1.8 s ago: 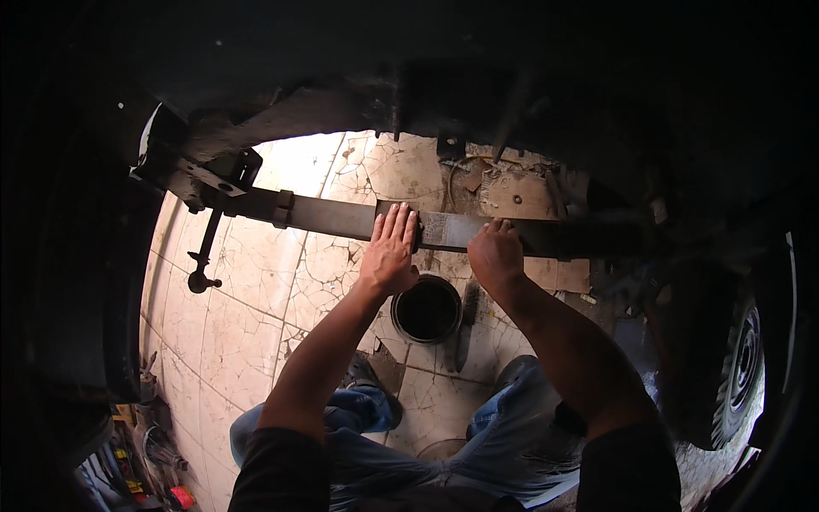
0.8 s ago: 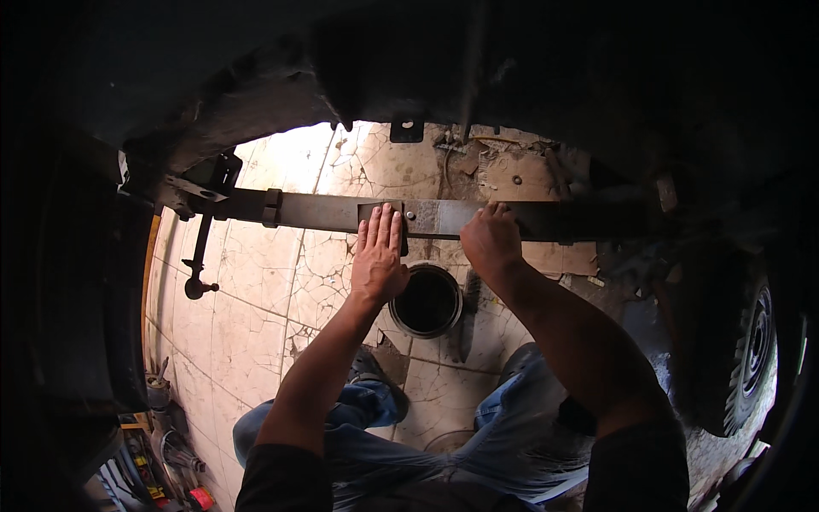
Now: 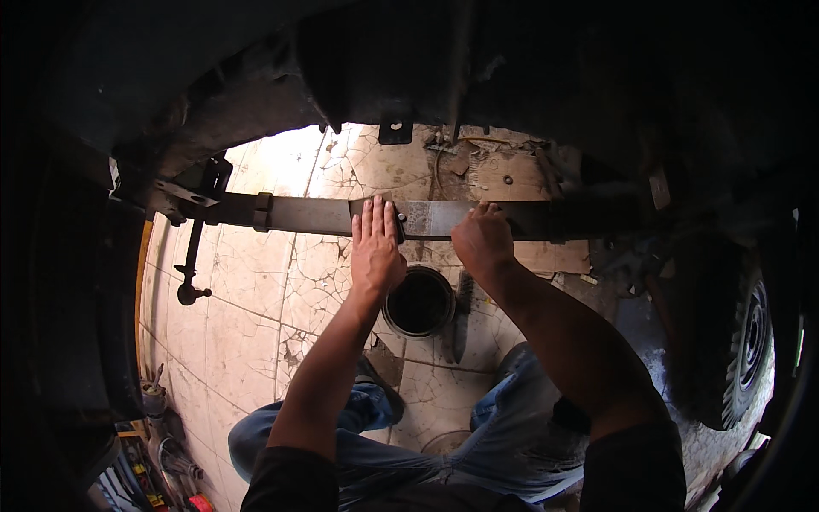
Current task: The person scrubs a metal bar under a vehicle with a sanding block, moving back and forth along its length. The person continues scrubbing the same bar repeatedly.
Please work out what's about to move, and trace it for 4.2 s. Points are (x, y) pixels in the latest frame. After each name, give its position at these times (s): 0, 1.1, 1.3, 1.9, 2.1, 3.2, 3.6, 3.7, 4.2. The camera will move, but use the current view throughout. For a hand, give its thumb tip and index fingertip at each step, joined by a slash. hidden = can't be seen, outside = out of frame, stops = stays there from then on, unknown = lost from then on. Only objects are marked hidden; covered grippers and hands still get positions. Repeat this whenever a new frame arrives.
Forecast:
left hand: (392, 253)/(384, 204) (400, 264)/(386, 212) (395, 249)/(382, 197) (407, 268)/(389, 214) (386, 248)/(383, 198) (383, 254)/(380, 196) (390, 251)/(385, 196) (391, 252)/(388, 196) (375, 256)/(381, 203)

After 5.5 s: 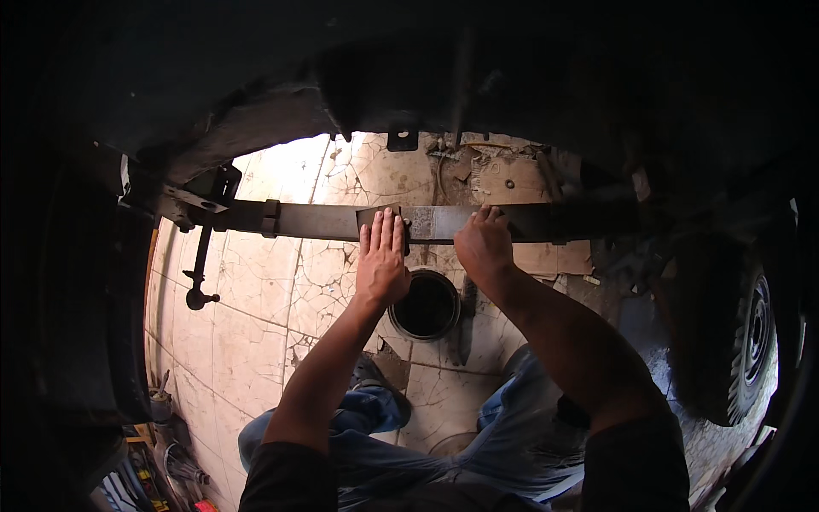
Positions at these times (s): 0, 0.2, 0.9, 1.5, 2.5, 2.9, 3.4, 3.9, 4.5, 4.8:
dark square sanding block: (381, 229) (377, 215) (379, 226) (381, 232) (378, 226) (380, 212) (384, 211) (386, 212) (388, 217) (369, 227)
left hand: (400, 258)/(396, 210) (391, 248)/(389, 199) (401, 259)/(392, 212) (407, 272)/(393, 218) (380, 266)/(393, 217) (387, 249)/(394, 200) (392, 249)/(398, 201) (393, 242)/(400, 197) (392, 248)/(401, 203) (372, 257)/(385, 214)

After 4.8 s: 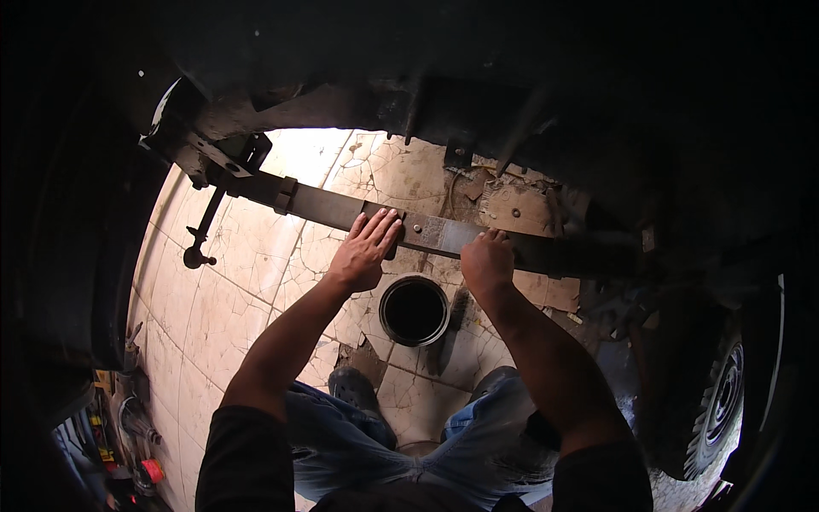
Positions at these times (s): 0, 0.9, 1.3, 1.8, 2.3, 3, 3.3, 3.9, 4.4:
dark square sanding block: (380, 228) (397, 221) (388, 218) (389, 219) (356, 215) (392, 238) (387, 220) (395, 229) (399, 242)
left hand: (376, 257)/(397, 219) (409, 262)/(411, 208) (399, 251)/(402, 202) (399, 254)/(402, 205) (365, 243)/(367, 201) (398, 269)/(407, 226) (398, 258)/(402, 204) (411, 264)/(406, 215) (423, 266)/(404, 220)

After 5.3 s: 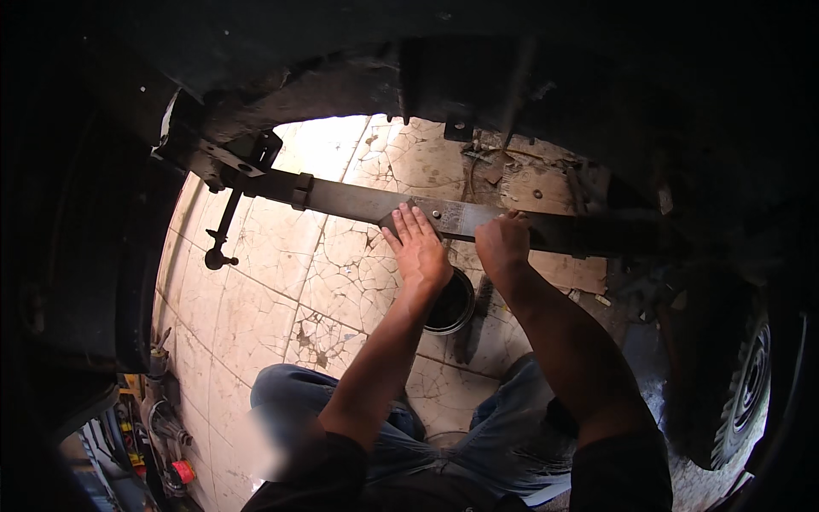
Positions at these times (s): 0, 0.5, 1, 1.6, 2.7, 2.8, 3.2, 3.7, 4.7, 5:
dark square sanding block: (409, 224) (417, 235) (421, 237) (412, 228) (400, 214) (405, 223) (406, 217) (402, 211) (410, 211) (413, 224)
left hand: (435, 248)/(413, 208) (441, 261)/(418, 217) (446, 263)/(422, 218) (433, 253)/(415, 208) (418, 239)/(408, 195) (426, 248)/(414, 203) (420, 243)/(412, 198) (417, 237)/(409, 191) (431, 242)/(420, 191) (432, 255)/(424, 203)

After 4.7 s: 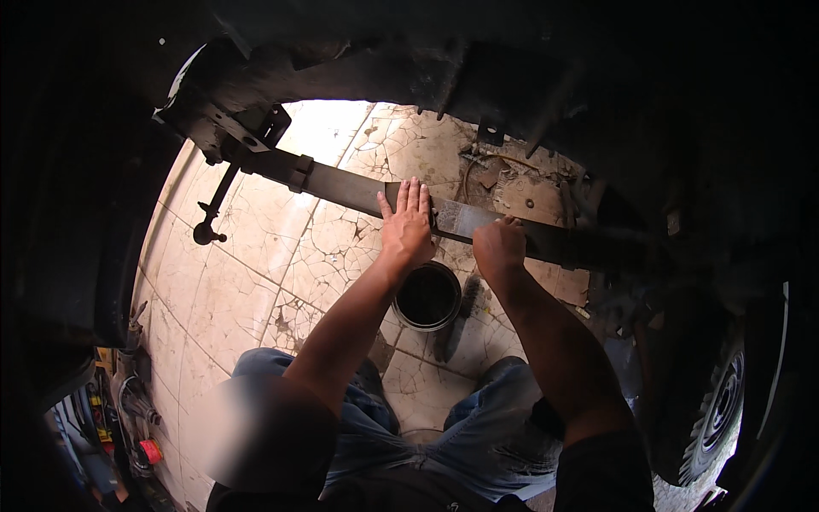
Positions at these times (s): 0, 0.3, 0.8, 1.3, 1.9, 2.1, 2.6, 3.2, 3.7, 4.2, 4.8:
dark square sanding block: (408, 205) (410, 217) (411, 217) (411, 212) (405, 201) (409, 217) (411, 221) (417, 229) (413, 228) (417, 225) (407, 210)
left hand: (426, 238)/(421, 186) (425, 250)/(424, 198) (421, 244)/(425, 198) (421, 231)/(424, 191) (414, 217)/(416, 182) (421, 235)/(419, 197) (424, 242)/(420, 202) (434, 244)/(425, 206) (433, 255)/(421, 208) (434, 251)/(425, 200) (423, 241)/(418, 191)

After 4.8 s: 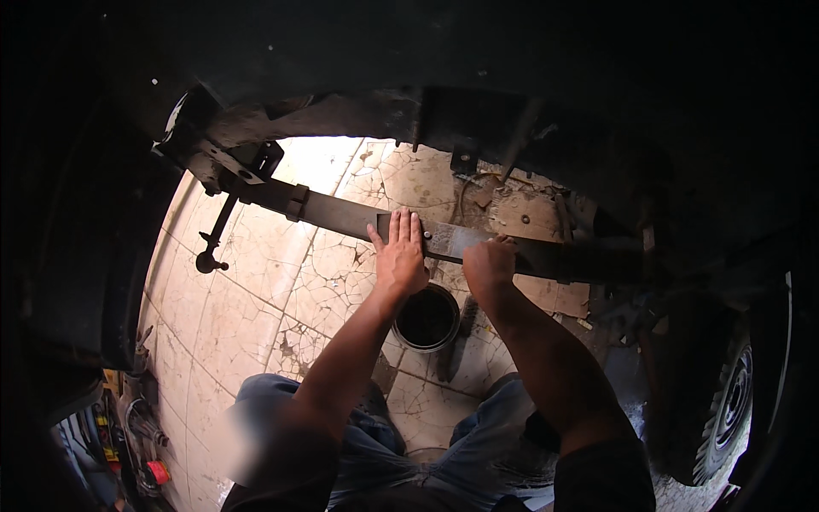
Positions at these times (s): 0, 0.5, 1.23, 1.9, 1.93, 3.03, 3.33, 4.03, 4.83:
dark square sanding block: (401, 236) (401, 231) (398, 230) (411, 255) (411, 256) (403, 242) (416, 258) (393, 235) (411, 255)
left hand: (418, 265)/(411, 215) (412, 258)/(411, 212) (422, 262)/(407, 207) (428, 282)/(412, 239) (427, 280)/(411, 238) (424, 266)/(406, 229) (434, 278)/(416, 240) (414, 255)/(398, 223) (426, 275)/(413, 237)

